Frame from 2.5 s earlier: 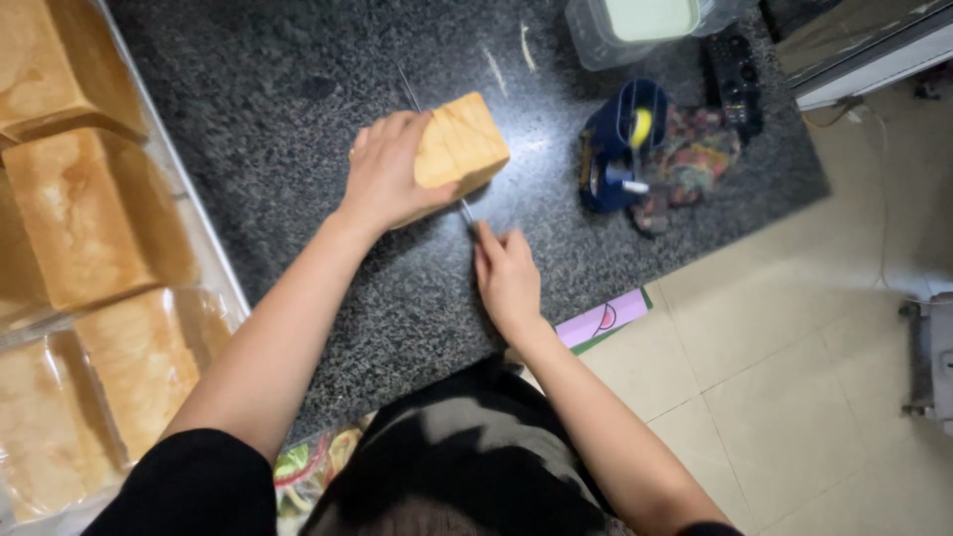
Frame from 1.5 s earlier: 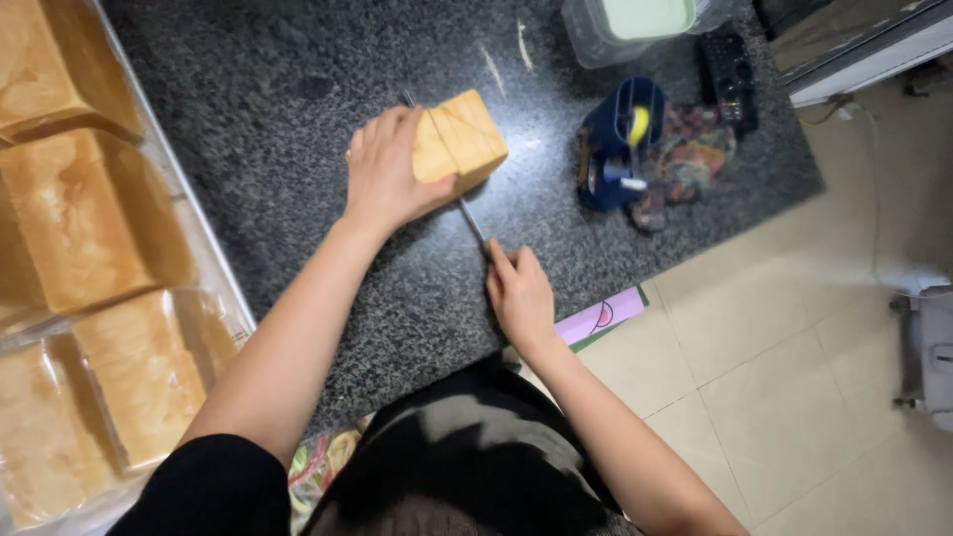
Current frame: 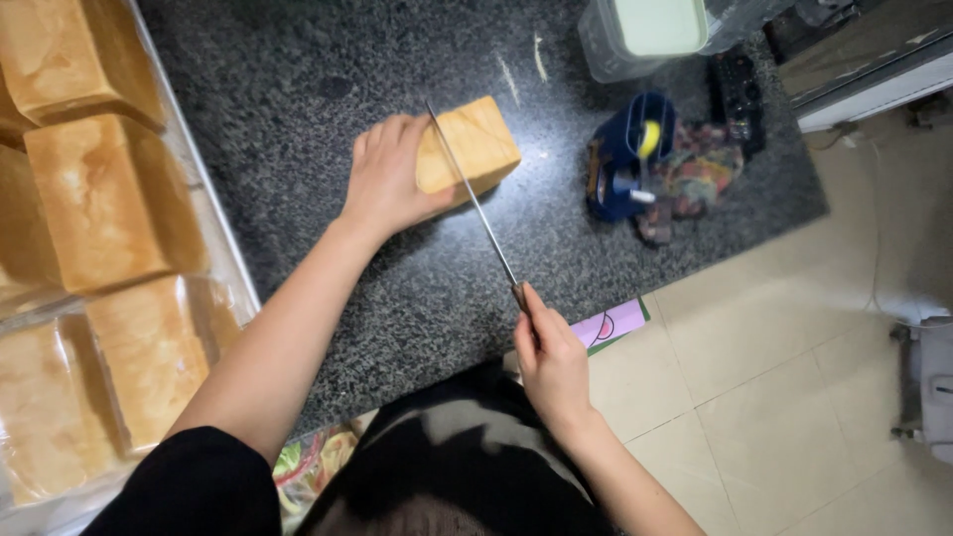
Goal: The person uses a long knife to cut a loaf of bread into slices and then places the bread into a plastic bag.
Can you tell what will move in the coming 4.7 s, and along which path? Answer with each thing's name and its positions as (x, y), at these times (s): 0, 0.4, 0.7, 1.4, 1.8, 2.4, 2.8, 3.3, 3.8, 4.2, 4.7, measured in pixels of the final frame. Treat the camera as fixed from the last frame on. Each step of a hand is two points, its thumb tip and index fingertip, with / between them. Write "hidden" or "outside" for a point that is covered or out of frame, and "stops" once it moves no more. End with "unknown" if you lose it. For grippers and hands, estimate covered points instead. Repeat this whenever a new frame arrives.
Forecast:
long bread knife: (490, 234) (473, 201) (455, 172) (447, 167) (485, 248) (474, 229) (473, 213) (485, 245) (466, 202) (490, 253) (464, 209)
left hand: (454, 194)/(428, 116) (451, 198)/(426, 116) (453, 197)/(422, 117) (451, 194)/(419, 116) (452, 196)/(419, 114) (446, 191)/(392, 105) (423, 229)/(372, 154) (418, 230)/(371, 157) stops
right hand: (521, 318)/(526, 285) (499, 279)/(504, 247) (478, 235)/(480, 202) (471, 219)/(473, 191) (508, 325)/(517, 298) (499, 300)/(503, 276) (494, 279)/(503, 252) (510, 324)/(516, 299) (472, 234)/(480, 213) (512, 326)/(520, 301) (479, 254)/(483, 231)

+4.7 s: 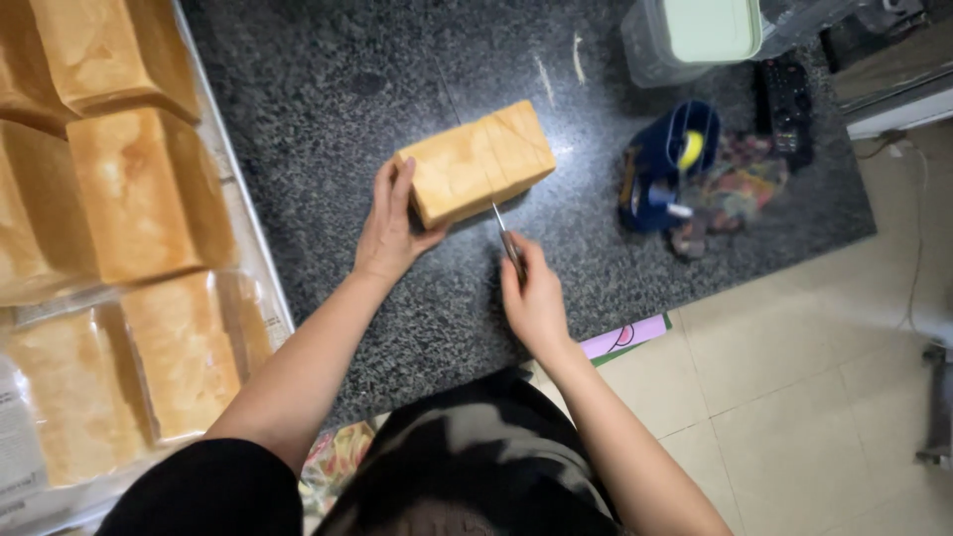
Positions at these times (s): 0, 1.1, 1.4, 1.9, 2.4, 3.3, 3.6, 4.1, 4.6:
long bread knife: (496, 213) (513, 255) (498, 215) (513, 254) (500, 222) (510, 246) (509, 224) (492, 221) (503, 237)
left hand: (445, 233)/(411, 160) (448, 234)/(412, 161) (447, 234)/(411, 162) (450, 234)/(414, 160) (448, 228)/(410, 157) (449, 229)/(409, 156) (449, 233)/(404, 157) (465, 210)/(416, 118) (470, 206)/(444, 124)
right hand: (507, 260)/(513, 237) (531, 328)/(539, 303) (505, 248)/(511, 229) (532, 324)/(538, 300) (517, 273)/(521, 251) (537, 315)/(540, 293) (533, 306)/(540, 282) (521, 307)/(526, 276) (531, 328)/(539, 295)

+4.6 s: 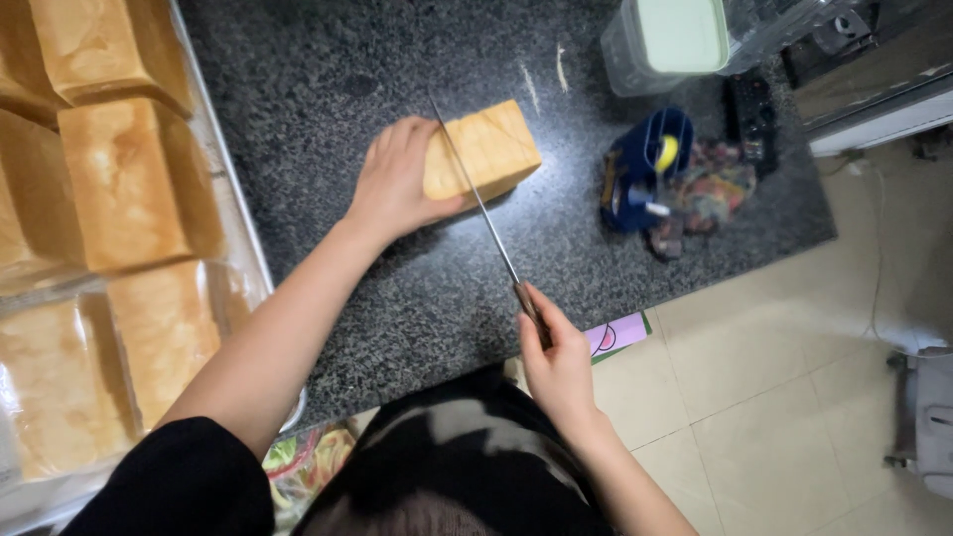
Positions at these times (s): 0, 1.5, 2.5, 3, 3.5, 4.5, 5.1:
long bread knife: (493, 232) (469, 191) (469, 200) (483, 224) (486, 236) (483, 235) (490, 255)
left hand: (461, 203)/(436, 123) (454, 200)/(434, 123) (453, 195)/(419, 118) (438, 222)/(385, 139) stops
right hand: (521, 320)/(527, 288) (496, 255)/(500, 230) (482, 239)/(482, 211) (505, 293)/(508, 266) (508, 311)/(513, 283) (503, 302)/(507, 275) (511, 327)/(514, 298)

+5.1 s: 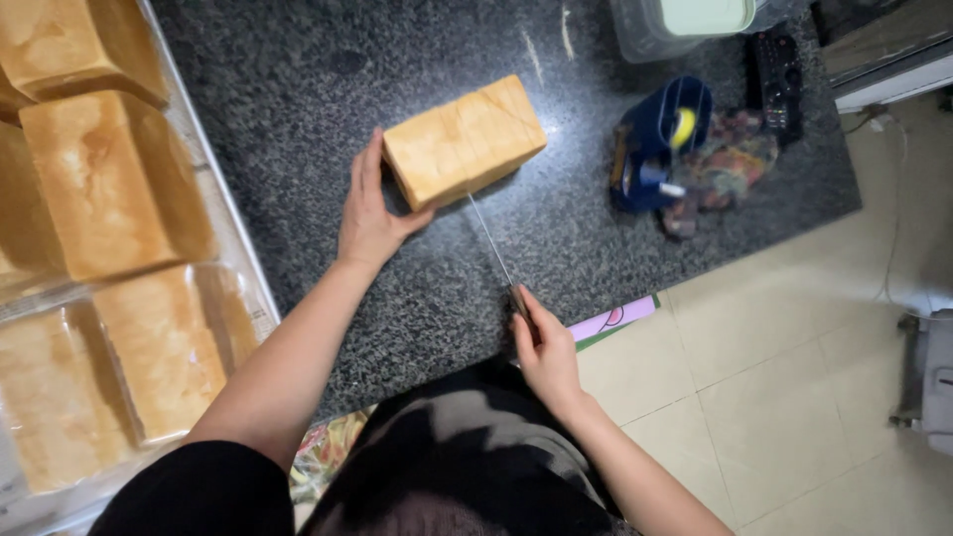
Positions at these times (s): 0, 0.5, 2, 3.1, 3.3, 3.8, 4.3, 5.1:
long bread knife: (491, 241) (474, 206) (470, 202) (467, 190) (456, 165) (469, 215) (447, 184) (453, 200)
left hand: (435, 212)/(374, 129) (433, 212)/(369, 129) (431, 214)/(369, 130) (431, 216)/(367, 130) (432, 214)/(358, 130) (440, 191)/(404, 106) stops
right hand: (515, 316)/(518, 286) (493, 261)/(497, 233) (485, 251)/(482, 218) (495, 272)/(496, 240) (494, 258)/(493, 219) (508, 312)/(508, 272) (485, 270)/(481, 230) (477, 268)/(474, 230)

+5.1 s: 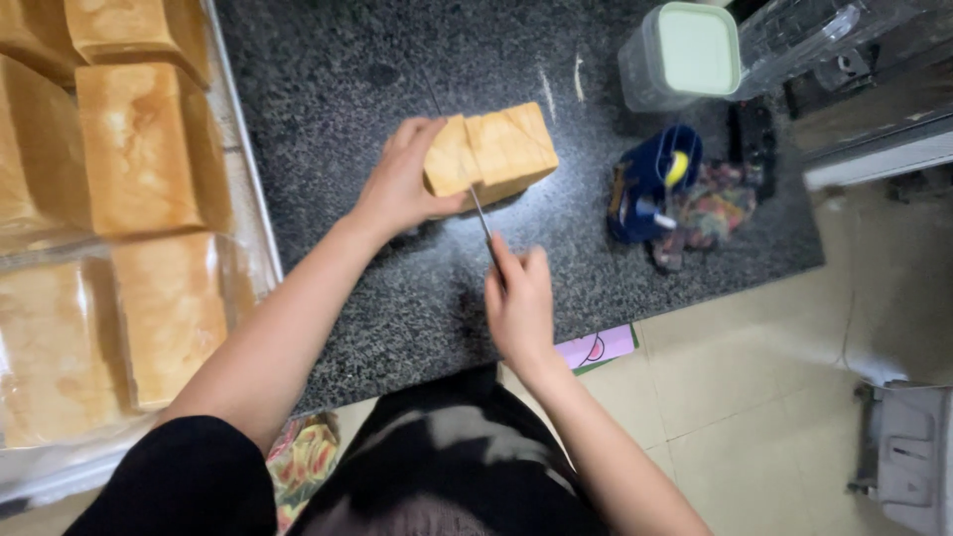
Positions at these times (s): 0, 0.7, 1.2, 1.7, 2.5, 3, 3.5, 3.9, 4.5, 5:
long bread knife: (478, 205) (477, 216) (489, 253) (476, 210) (477, 221) (469, 212) (473, 227) (476, 194) (487, 218) (481, 213)
left hand: (462, 201)/(443, 121) (463, 204)/(443, 122) (463, 202)/(406, 117) (445, 222)/(405, 130) (444, 223)/(409, 137) (442, 219)/(407, 136) (445, 221)/(412, 139) (444, 220)/(409, 135) (461, 203)/(434, 123) (458, 201)/(436, 122)
right hand: (492, 272)/(494, 235) (490, 282)/(492, 246) (508, 335)/(511, 300) (482, 254)/(483, 217) (488, 279)/(492, 247) (470, 250)/(475, 219) (484, 287)/(488, 255) (490, 276)/(495, 244) (508, 309)/(512, 271) (504, 303)/(507, 267)

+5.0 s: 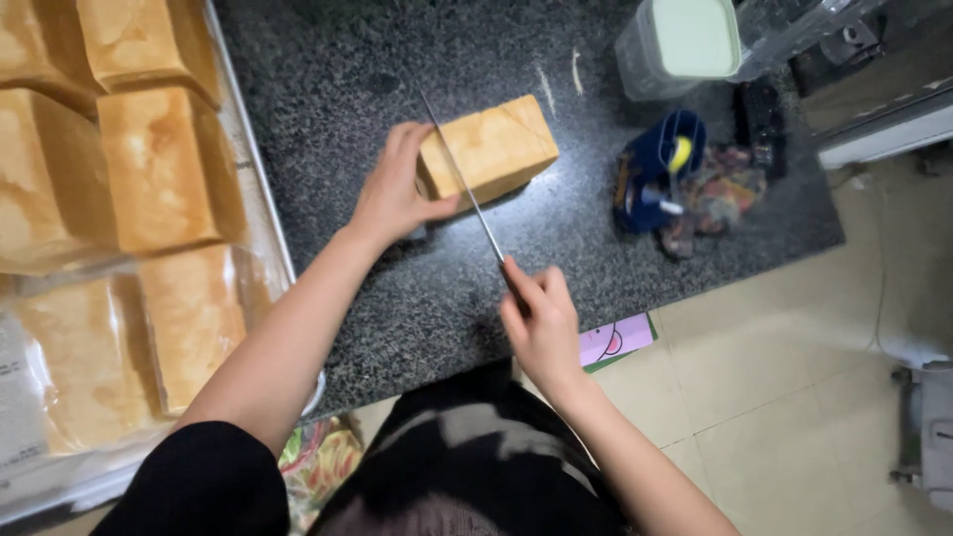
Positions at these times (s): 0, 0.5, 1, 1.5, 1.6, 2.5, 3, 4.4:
long bread knife: (478, 210) (461, 191) (450, 171) (474, 222) (463, 204) (463, 199) (470, 220) (461, 223)
left hand: (457, 201)/(429, 126) (454, 201)/(427, 128) (452, 203)/(424, 126) (451, 200)/(423, 124) (453, 202)/(423, 125) (443, 218)/(406, 140) (443, 219)/(405, 147) (444, 218)/(404, 151)
right hand: (506, 296)/(507, 261) (492, 274)/(490, 238) (468, 233)/(468, 196) (501, 299)/(501, 265) (482, 266)/(482, 231) (472, 243)/(472, 208) (491, 285)/(491, 253) (477, 277)/(476, 246)

